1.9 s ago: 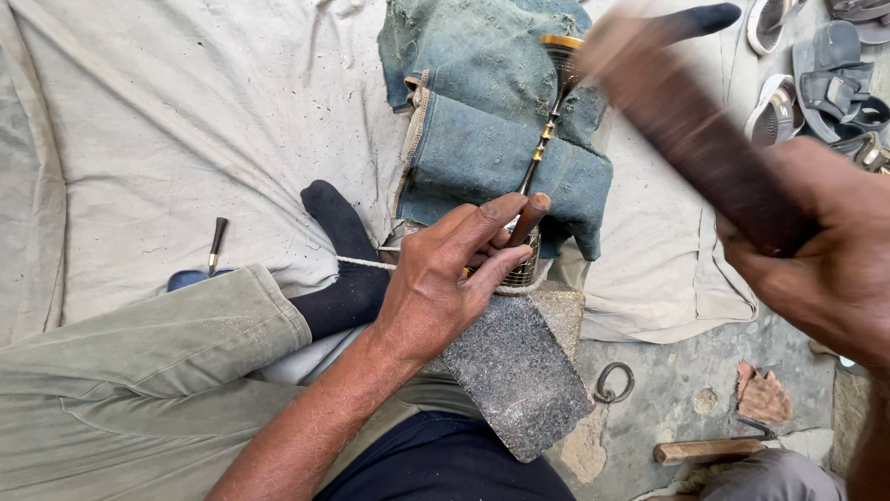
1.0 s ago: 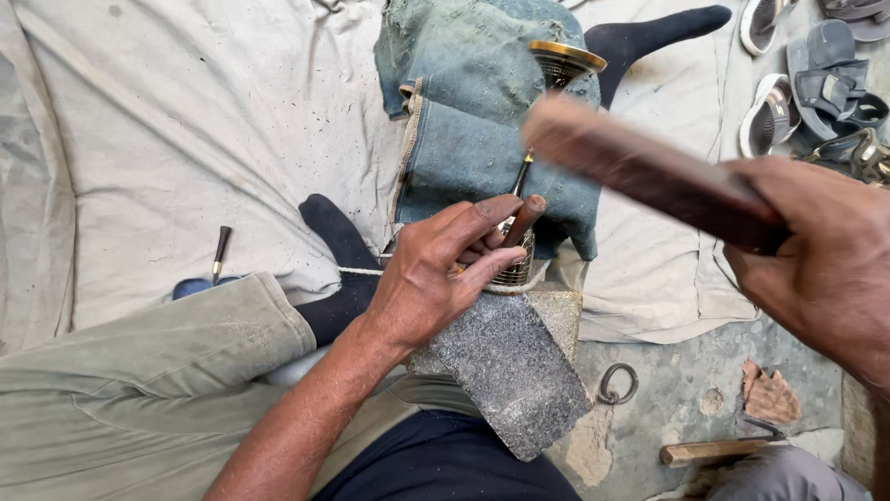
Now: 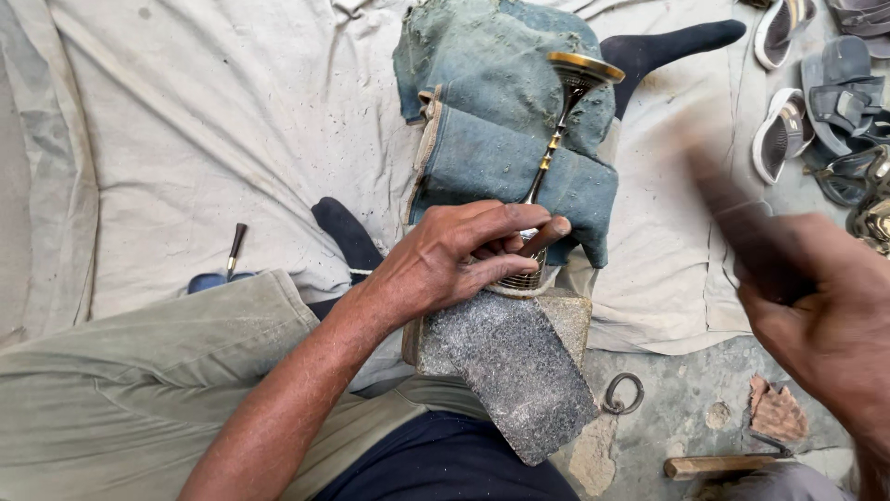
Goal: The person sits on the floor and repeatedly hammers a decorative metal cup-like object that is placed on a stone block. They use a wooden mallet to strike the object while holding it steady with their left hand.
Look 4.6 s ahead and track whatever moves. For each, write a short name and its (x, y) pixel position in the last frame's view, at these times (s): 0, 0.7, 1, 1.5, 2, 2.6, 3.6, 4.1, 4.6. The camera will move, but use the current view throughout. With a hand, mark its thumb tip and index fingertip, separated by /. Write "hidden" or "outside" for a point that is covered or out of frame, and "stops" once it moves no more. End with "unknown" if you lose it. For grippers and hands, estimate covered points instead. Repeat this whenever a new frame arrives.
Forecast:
dark wooden mallet stick: (744, 216) (680, 262) (751, 253) (762, 262) (682, 277) (809, 261) (666, 193) (673, 180) (692, 161)
small brown chisel: (544, 238) (545, 247) (551, 247) (550, 255) (545, 257) (505, 197) (527, 213) stops
left hand: (530, 272)/(551, 213) (533, 279)/(562, 224) (532, 277)/(563, 221) (530, 279)/(566, 229) (527, 280)/(562, 238) (512, 235)/(516, 171) (539, 251)/(526, 195) stops
right hand: (744, 272)/(755, 242) (732, 288)/(743, 258) (724, 294)/(758, 266) (746, 294)/(765, 273) (738, 299)/(752, 282) (705, 278)/(729, 272) (734, 233)/(717, 171) (745, 232)/(745, 161) (742, 234)/(750, 148)

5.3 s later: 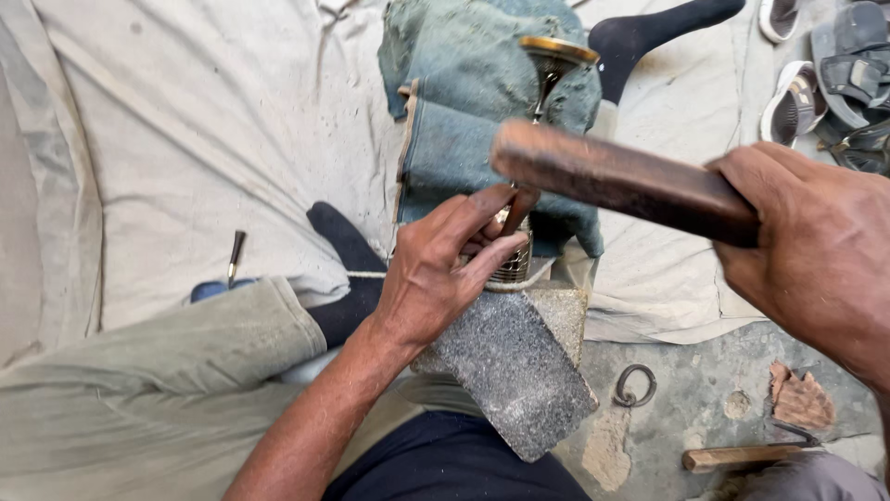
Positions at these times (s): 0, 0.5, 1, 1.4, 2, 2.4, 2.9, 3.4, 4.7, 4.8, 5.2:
dark wooden mallet stick: (629, 182) (647, 147) (727, 128) (806, 196) (662, 191) (654, 188) (666, 180) (764, 130) (765, 131) (669, 190) (710, 176)
small brown chisel: (517, 212) (523, 212) (527, 214) (531, 200) (543, 202) (545, 200) (546, 201) (542, 182) (553, 188) stops
left hand: (524, 247)/(516, 185) (520, 251)/(526, 187) (519, 254)/(531, 186) (532, 243)/(534, 178) (537, 240)/(546, 175) (536, 237)/(547, 176) (536, 242)/(552, 179) (539, 228)/(552, 164) stops
right hand: (722, 232)/(725, 205) (680, 211)/(705, 181) (667, 213)/(707, 184) (728, 226)/(766, 168) (741, 247)/(729, 213) (725, 232)/(714, 203) (741, 247)/(732, 210) (716, 223)/(729, 192) (718, 209)/(726, 175) (729, 245)/(719, 214) (728, 236)/(729, 210)

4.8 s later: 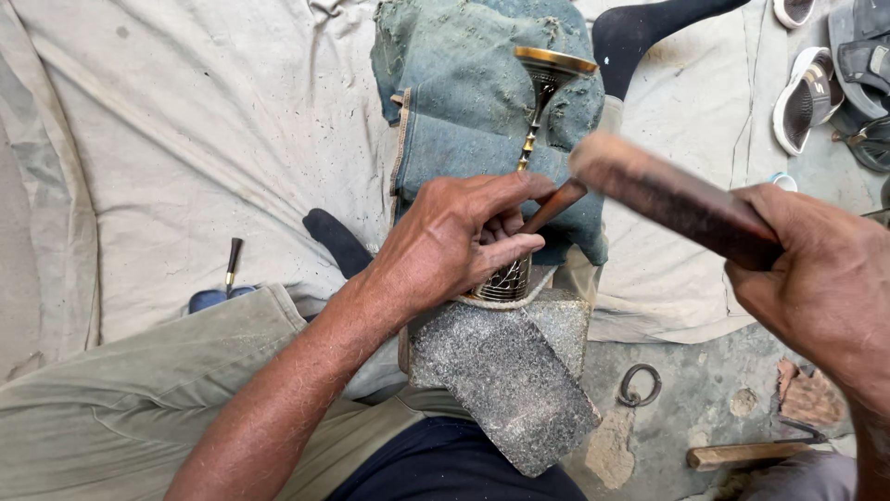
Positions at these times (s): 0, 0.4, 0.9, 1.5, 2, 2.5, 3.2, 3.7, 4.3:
dark wooden mallet stick: (674, 200) (718, 186) (708, 172) (691, 182) (816, 134) (675, 195) (753, 126) (810, 97) (692, 124)
small brown chisel: (551, 207) (552, 206) (553, 204) (555, 208) (555, 204) (548, 203) (532, 187) (542, 193) (542, 193)
left hand: (537, 249)/(556, 190) (538, 248)/(554, 185) (538, 246)/(555, 186) (536, 250)/(562, 191) (535, 248)/(559, 191) (538, 244)/(557, 185) (534, 233)/(540, 171) (537, 240)/(553, 173) (528, 238)/(546, 179)
right hand: (738, 258)/(728, 226) (737, 249)/(738, 222) (717, 235)/(732, 223) (722, 239)/(727, 212) (715, 227)/(732, 189) (725, 231)/(725, 206) (714, 225)/(730, 205) (722, 207)/(736, 174) (700, 202)/(715, 158)

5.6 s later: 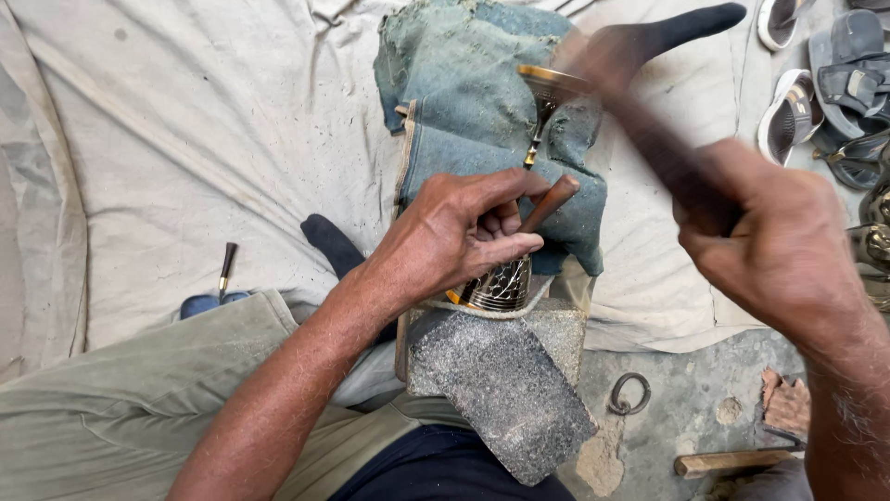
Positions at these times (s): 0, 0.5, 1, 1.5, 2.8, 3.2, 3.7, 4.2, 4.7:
dark wooden mallet stick: (656, 136) (625, 156) (700, 114) (656, 195) (696, 176) (679, 165) (615, 193) (640, 186) (710, 170)
small brown chisel: (548, 203) (546, 203) (543, 201) (538, 212) (568, 218) (566, 217) (562, 220) (558, 216) (565, 216)
left hand: (540, 248)/(548, 187) (537, 250)/(548, 193) (533, 248)/(548, 189) (531, 251)/(547, 197) (557, 253)/(579, 196) (556, 253)/(578, 193) (549, 257)/(568, 202) (544, 254)/(561, 196) (554, 253)/(573, 192)
right hand: (690, 216)/(692, 187) (690, 208)/(687, 188) (685, 205)/(702, 178) (723, 234)/(727, 211) (684, 258)/(692, 240) (669, 248)/(674, 230) (662, 247)/(661, 222) (674, 254)/(675, 217) (690, 253)/(700, 233)

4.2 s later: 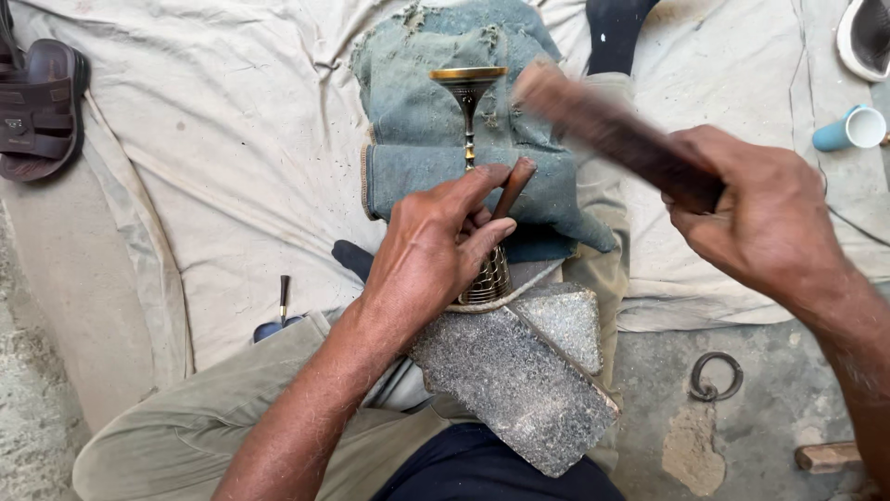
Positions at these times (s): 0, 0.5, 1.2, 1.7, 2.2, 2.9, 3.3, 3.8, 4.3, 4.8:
dark wooden mallet stick: (622, 136) (691, 98) (647, 156) (699, 103) (659, 163) (719, 93) (740, 91) (667, 146) (707, 94) (789, 184)
right hand: (677, 203)/(670, 161) (691, 198)/(698, 172) (713, 202)/(708, 182) (688, 205)/(697, 172) (723, 220)/(713, 189) (696, 197)/(712, 160) (701, 199)/(715, 161) (709, 196)/(706, 162) (712, 188)/(726, 162) (696, 240)/(712, 200)

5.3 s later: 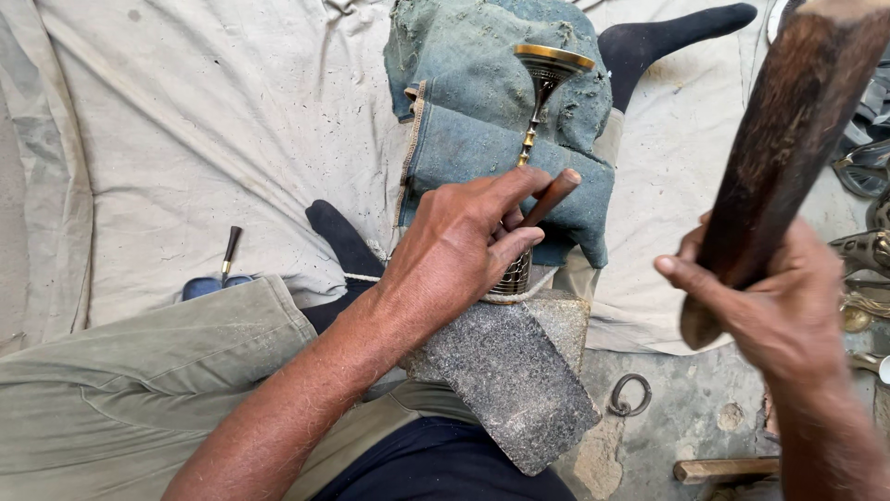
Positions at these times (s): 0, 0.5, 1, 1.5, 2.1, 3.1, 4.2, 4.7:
dark wooden mallet stick: (779, 160) (801, 140) (737, 204) (817, 159) (692, 191) (698, 219) (687, 205) (835, 216)
right hand: (681, 264)/(705, 238) (729, 258)/(756, 212) (723, 265)/(742, 232) (715, 244)/(735, 243) (717, 261)/(728, 217) (726, 279)/(721, 192) (722, 265)/(725, 206) (733, 238)/(774, 161)

